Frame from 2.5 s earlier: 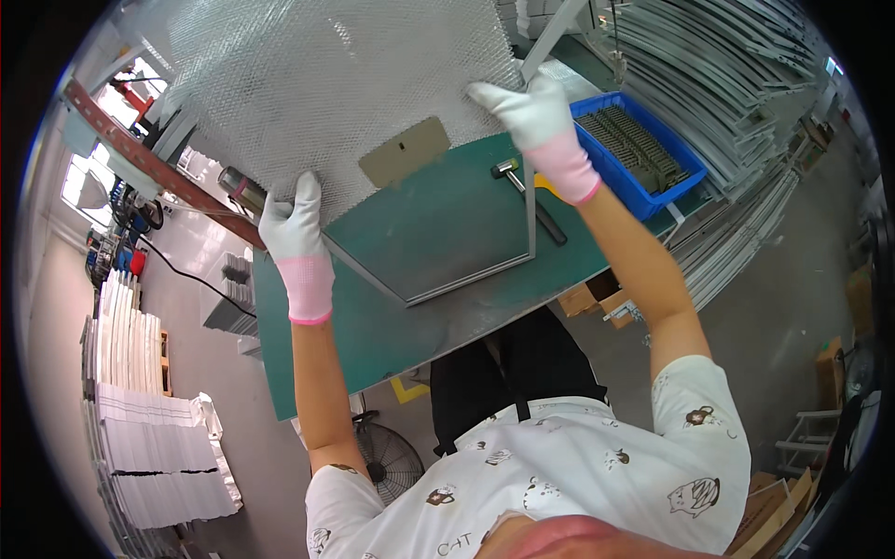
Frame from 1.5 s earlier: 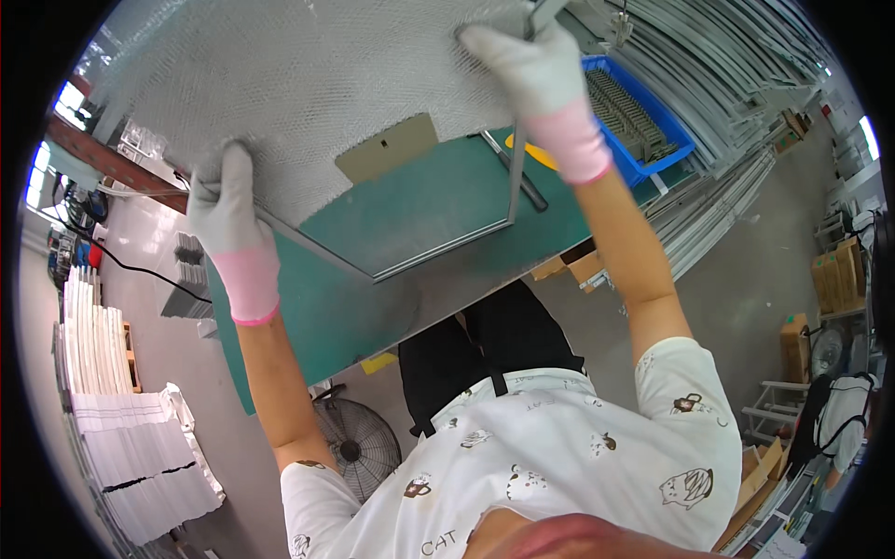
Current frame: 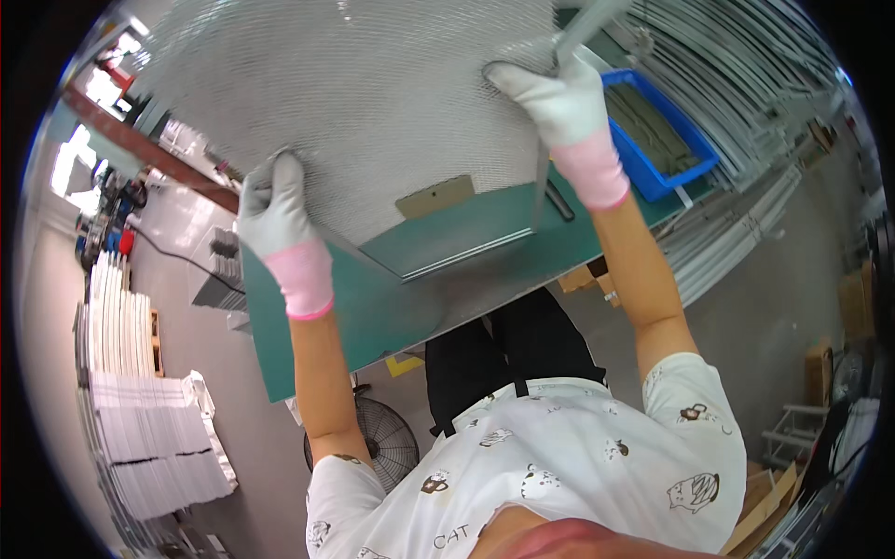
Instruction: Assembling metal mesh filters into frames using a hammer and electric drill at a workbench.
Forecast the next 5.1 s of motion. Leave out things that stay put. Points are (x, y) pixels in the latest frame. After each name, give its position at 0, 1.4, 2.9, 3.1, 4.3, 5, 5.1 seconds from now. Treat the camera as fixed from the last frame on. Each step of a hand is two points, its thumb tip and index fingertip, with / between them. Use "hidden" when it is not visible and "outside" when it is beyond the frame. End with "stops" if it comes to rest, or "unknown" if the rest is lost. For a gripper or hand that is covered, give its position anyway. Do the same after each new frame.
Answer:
silver metal mesh sheet: (378, 112) (428, 188) (459, 193) (485, 313) (436, 184) (434, 163) (427, 165)
aluminum filter frame: (406, 140) (433, 199) (460, 199) (484, 307) (437, 189) (429, 164) (427, 165)
left hand: (286, 158)/(286, 155) (314, 301)/(320, 269) (424, 268)/(418, 258) (423, 276)/(420, 271) (310, 173)/(305, 174) (310, 135)/(316, 143) (309, 138)/(315, 143)
right hand: (496, 73)/(499, 56) (520, 199)/(522, 180) (526, 237)/(526, 222) (524, 240)/(520, 234) (574, 99)/(561, 91) outside (532, 5)/outside

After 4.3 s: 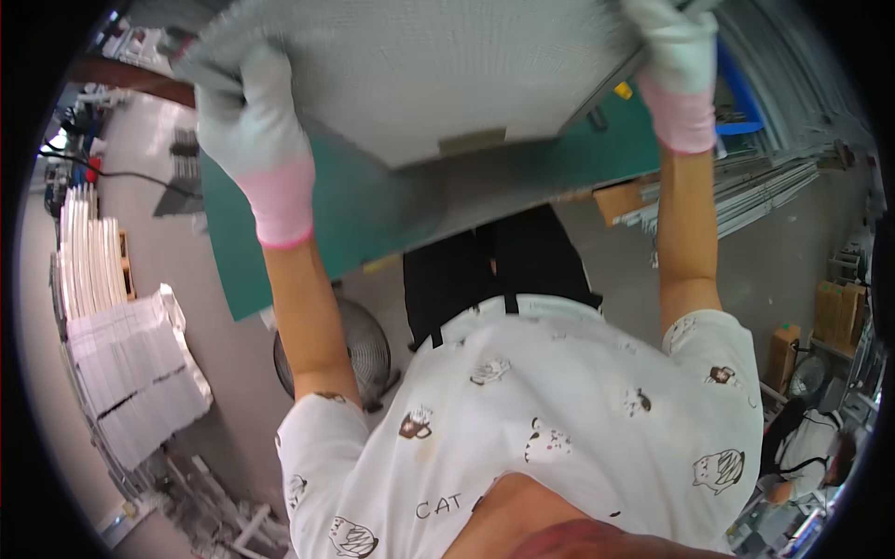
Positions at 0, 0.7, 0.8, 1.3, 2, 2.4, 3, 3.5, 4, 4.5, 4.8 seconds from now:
silver metal mesh sheet: (447, 70) (446, 45) (440, 42) (431, 38) (424, 45) (415, 45) (442, 43) (418, 61) (399, 65) (424, 99) (362, 61)
aluminum filter frame: (447, 77) (444, 42) (440, 42) (431, 38) (424, 45) (415, 45) (442, 43) (418, 61) (399, 65) (424, 99) (362, 61)
left hand: (267, 56)/(261, 60) (272, 9)/(279, 20) (270, 12)/(278, 20) (224, 20)/(159, 28) (202, 27)/(211, 13) (205, 21)/(206, 5) (236, 7)/outside (225, 25)/(202, 14) (218, 44)/(206, 21) (254, 49)/(240, 29) outside

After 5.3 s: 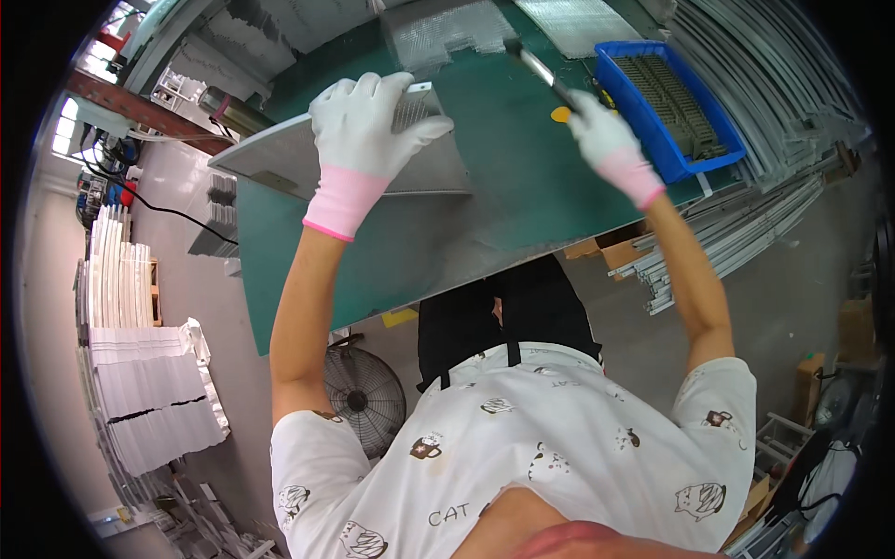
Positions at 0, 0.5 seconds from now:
black-handled hammer: (552, 81) outside
right hand: (578, 117)/(579, 100) (621, 40)/(615, 20)

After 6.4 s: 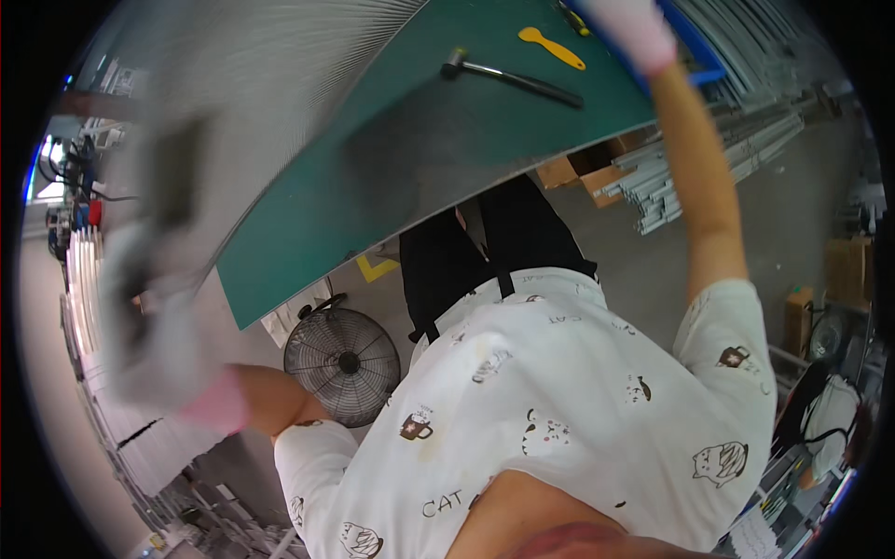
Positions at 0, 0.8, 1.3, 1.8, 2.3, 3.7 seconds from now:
silver metal mesh sheet: (259, 105) (417, 170) (407, 181) hidden hidden hidden
aluminum filter frame: (259, 105) (417, 170) (407, 181) hidden hidden hidden
left hand: (162, 266)/(146, 239) (327, 234)/(320, 222) (372, 263)/(360, 245) (781, 102)/(739, 9) unknown
right hand: outside (554, 34)/(554, 13) (480, 204)/(474, 138) unknown

